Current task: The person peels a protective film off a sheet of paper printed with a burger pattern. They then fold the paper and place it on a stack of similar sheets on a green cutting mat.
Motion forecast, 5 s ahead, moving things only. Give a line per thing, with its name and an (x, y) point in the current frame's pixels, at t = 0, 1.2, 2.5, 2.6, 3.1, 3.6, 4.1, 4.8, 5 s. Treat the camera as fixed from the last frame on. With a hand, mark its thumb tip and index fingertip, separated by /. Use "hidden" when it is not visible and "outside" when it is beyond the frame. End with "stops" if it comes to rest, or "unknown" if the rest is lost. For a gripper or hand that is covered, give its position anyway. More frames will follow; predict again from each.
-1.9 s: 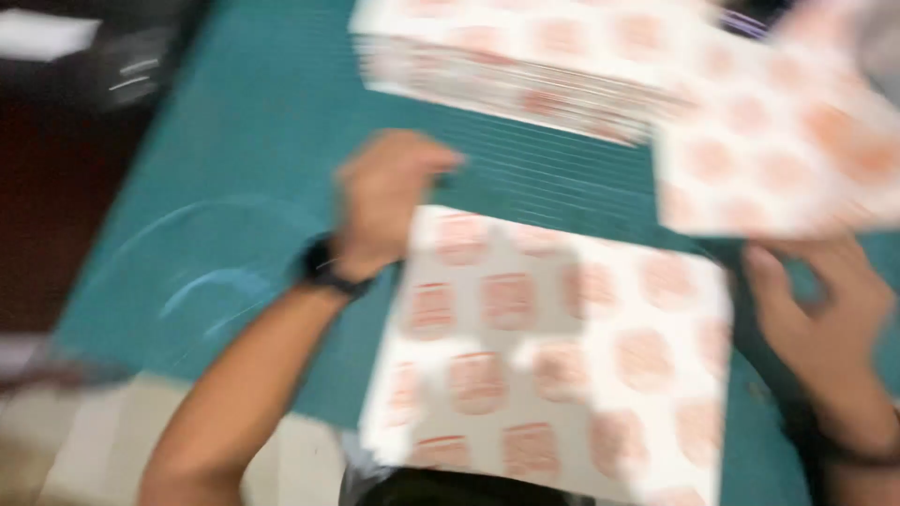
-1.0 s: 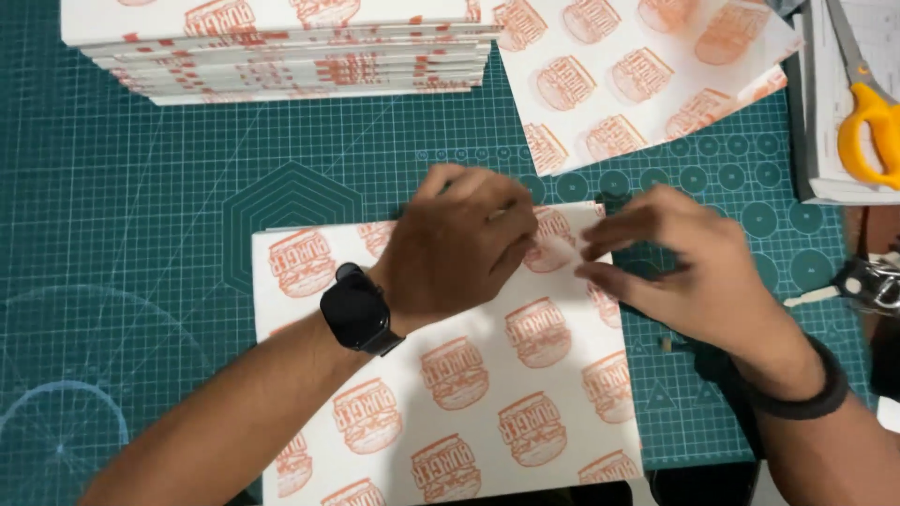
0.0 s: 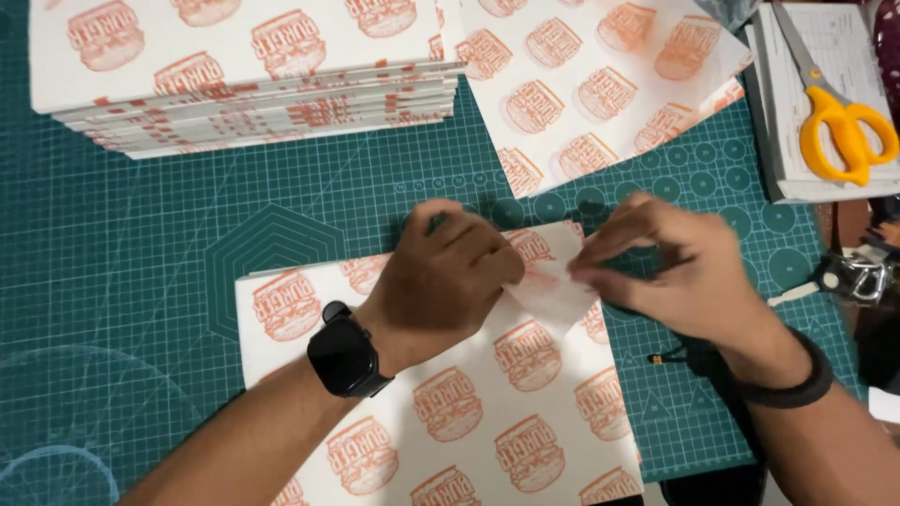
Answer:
left hand: (509, 252)/(508, 279) (506, 262)/(515, 264) (501, 261)/(505, 271) (503, 261)/(505, 273) (507, 265)/(505, 276) (506, 270)/(505, 285) (508, 273)/(517, 268) (514, 276)/(511, 275) (515, 274)/(511, 274)
right hand: (579, 266)/(589, 255) (574, 253)/(585, 225) (570, 244)/(577, 218) (572, 238)/(581, 216) (580, 266)/(591, 245) (564, 270)/(573, 253) (569, 256)/(577, 242) (569, 253)/(568, 231) (582, 260)/(587, 235)

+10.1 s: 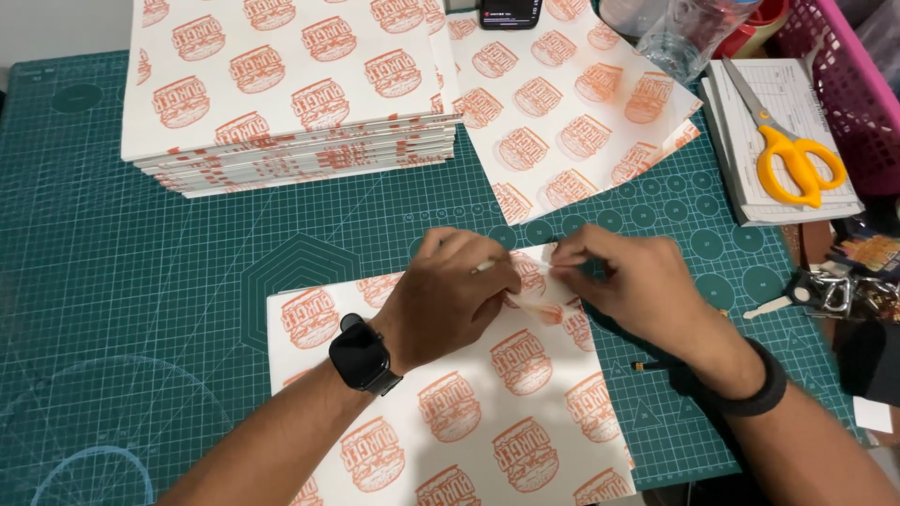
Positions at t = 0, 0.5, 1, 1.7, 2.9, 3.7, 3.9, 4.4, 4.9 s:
right hand: (569, 274)/(558, 257) (570, 268)/(564, 255) (568, 267)/(567, 250) (567, 266)/(569, 254) (569, 269)/(566, 252) (572, 268)/(575, 247) (570, 271)/(569, 250) (572, 270)/(571, 245) (565, 276)/(576, 253)

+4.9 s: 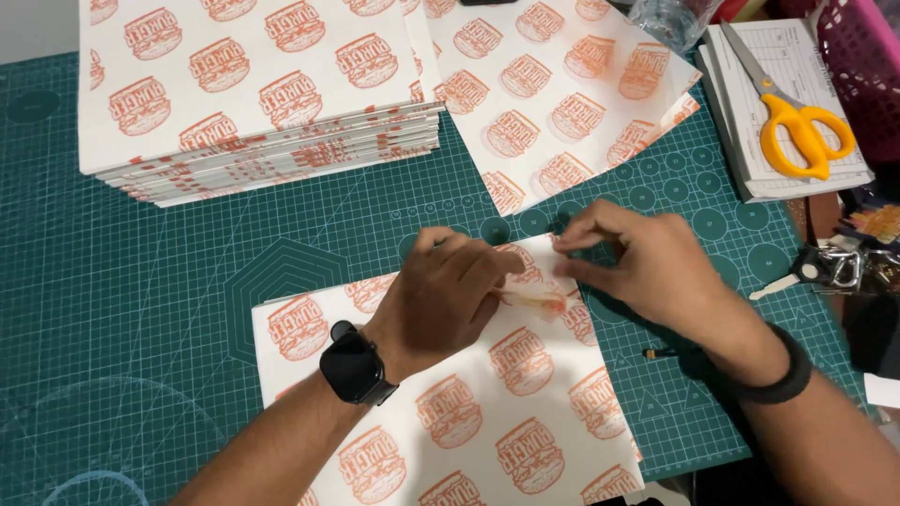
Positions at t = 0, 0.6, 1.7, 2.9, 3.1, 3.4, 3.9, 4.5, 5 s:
right hand: (561, 267)/(572, 243) (562, 271)/(571, 241) (572, 261)/(563, 233) (561, 275)/(554, 257) (572, 259)/(566, 238) (570, 260)/(558, 243) (570, 265)/(560, 241) (560, 274)/(563, 260) (564, 265)/(566, 239)

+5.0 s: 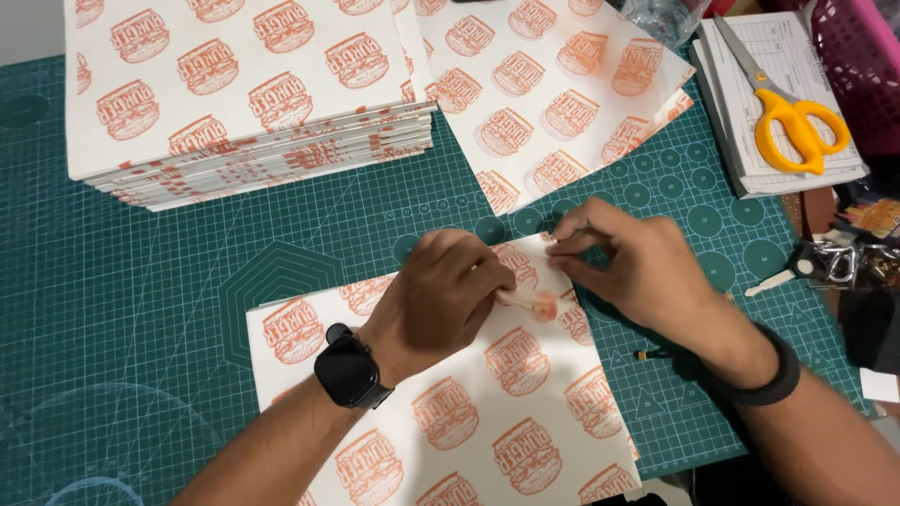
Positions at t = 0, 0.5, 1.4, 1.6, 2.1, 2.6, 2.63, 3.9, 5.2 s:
right hand: (559, 265)/(560, 239) (563, 260)/(550, 236) (564, 264)/(554, 231) (559, 263)/(539, 234) (564, 261)/(545, 238) (564, 266)/(542, 237) (561, 267)/(539, 239) (565, 260)/(568, 241) (561, 261)/(562, 239)

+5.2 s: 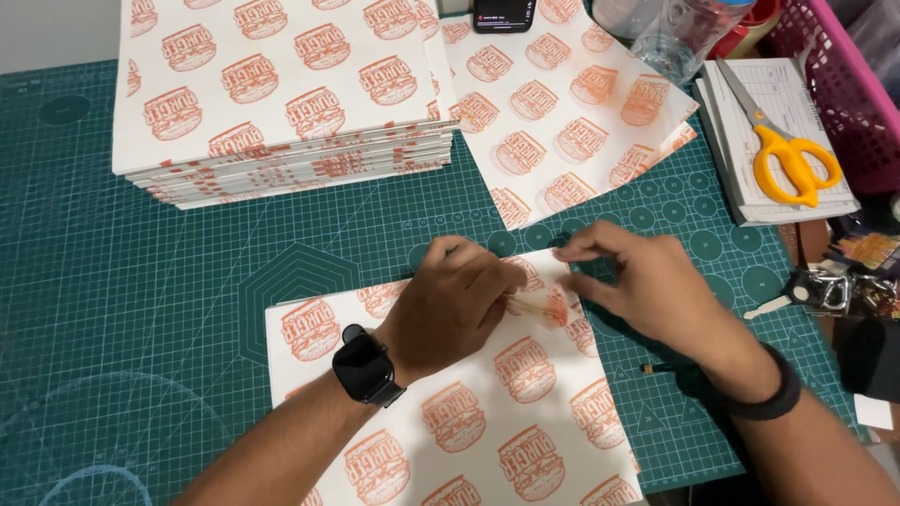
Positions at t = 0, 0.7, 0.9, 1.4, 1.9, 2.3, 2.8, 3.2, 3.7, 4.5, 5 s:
bunch of burger-print paper sheets: (449, 406) (449, 406) (449, 407) (449, 407) (448, 407) (447, 408) (450, 405) (446, 409) (448, 411) (448, 378) (441, 361)
left hand: (509, 293)/(516, 288) (511, 292)/(511, 292) (514, 293)/(511, 294) (512, 290)/(519, 282) (507, 288)/(513, 300) (513, 292)/(519, 284) (515, 288)/(526, 255) (517, 286)/(525, 282) (517, 285)/(522, 279) (181, 309)/(219, 269) (259, 333)/(289, 310)
right hand: (571, 275)/(573, 254) (571, 277)/(571, 254) (569, 276)/(567, 260) (574, 275)/(568, 253) (573, 274)/(579, 257) (565, 291)/(557, 273) (552, 292)/(565, 235) (553, 314)/(565, 242) (547, 310)/(529, 325) (561, 288)/(537, 295) (557, 286)/(529, 285)

